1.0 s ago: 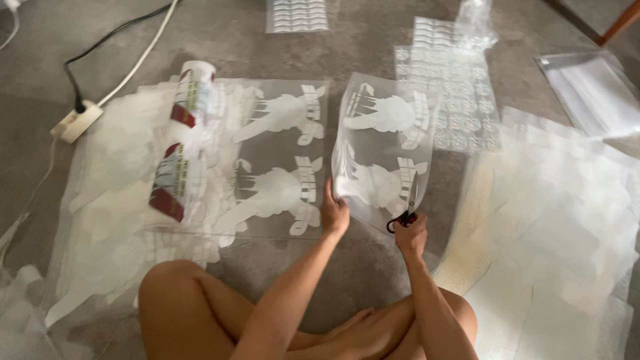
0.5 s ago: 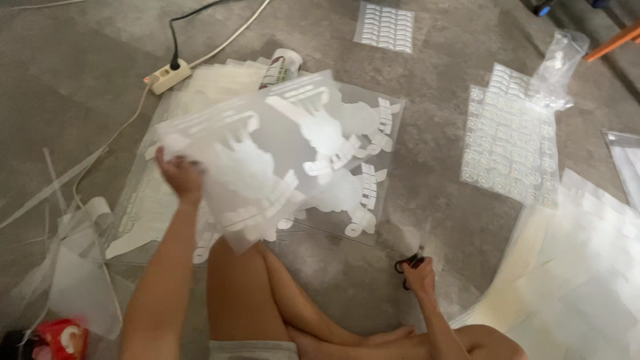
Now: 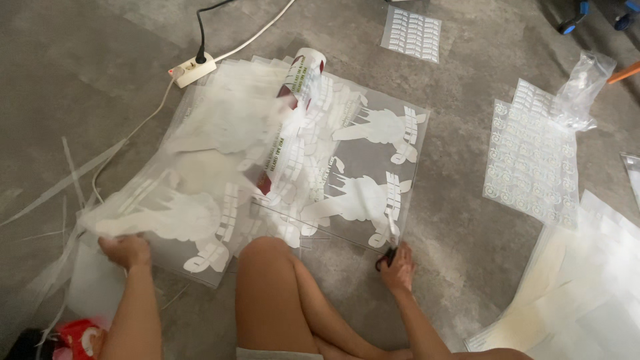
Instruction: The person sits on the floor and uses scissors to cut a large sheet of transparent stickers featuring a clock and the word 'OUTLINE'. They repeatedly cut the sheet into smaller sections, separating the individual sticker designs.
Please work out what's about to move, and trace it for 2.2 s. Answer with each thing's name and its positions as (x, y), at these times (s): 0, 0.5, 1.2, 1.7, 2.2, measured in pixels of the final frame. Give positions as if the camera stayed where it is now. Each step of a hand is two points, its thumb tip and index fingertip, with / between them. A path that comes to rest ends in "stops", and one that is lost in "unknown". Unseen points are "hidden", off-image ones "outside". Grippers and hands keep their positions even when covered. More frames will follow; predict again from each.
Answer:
black-handled scissors: (391, 246) (398, 251) (436, 271) (447, 273) (464, 252)
long clear sticker sheet with curled red-printed end: (342, 160) (343, 167) (376, 184) (389, 186) (394, 179)
left hand: (117, 242)/(107, 235) (146, 237)/(110, 241) (236, 226)/(211, 216) (308, 212)/(276, 189) (301, 198)/(288, 179)
right hand: (384, 260)/(401, 244) (391, 263)/(407, 249) (426, 287)/(445, 274) (435, 282)/(451, 281) (447, 263)/(463, 261)

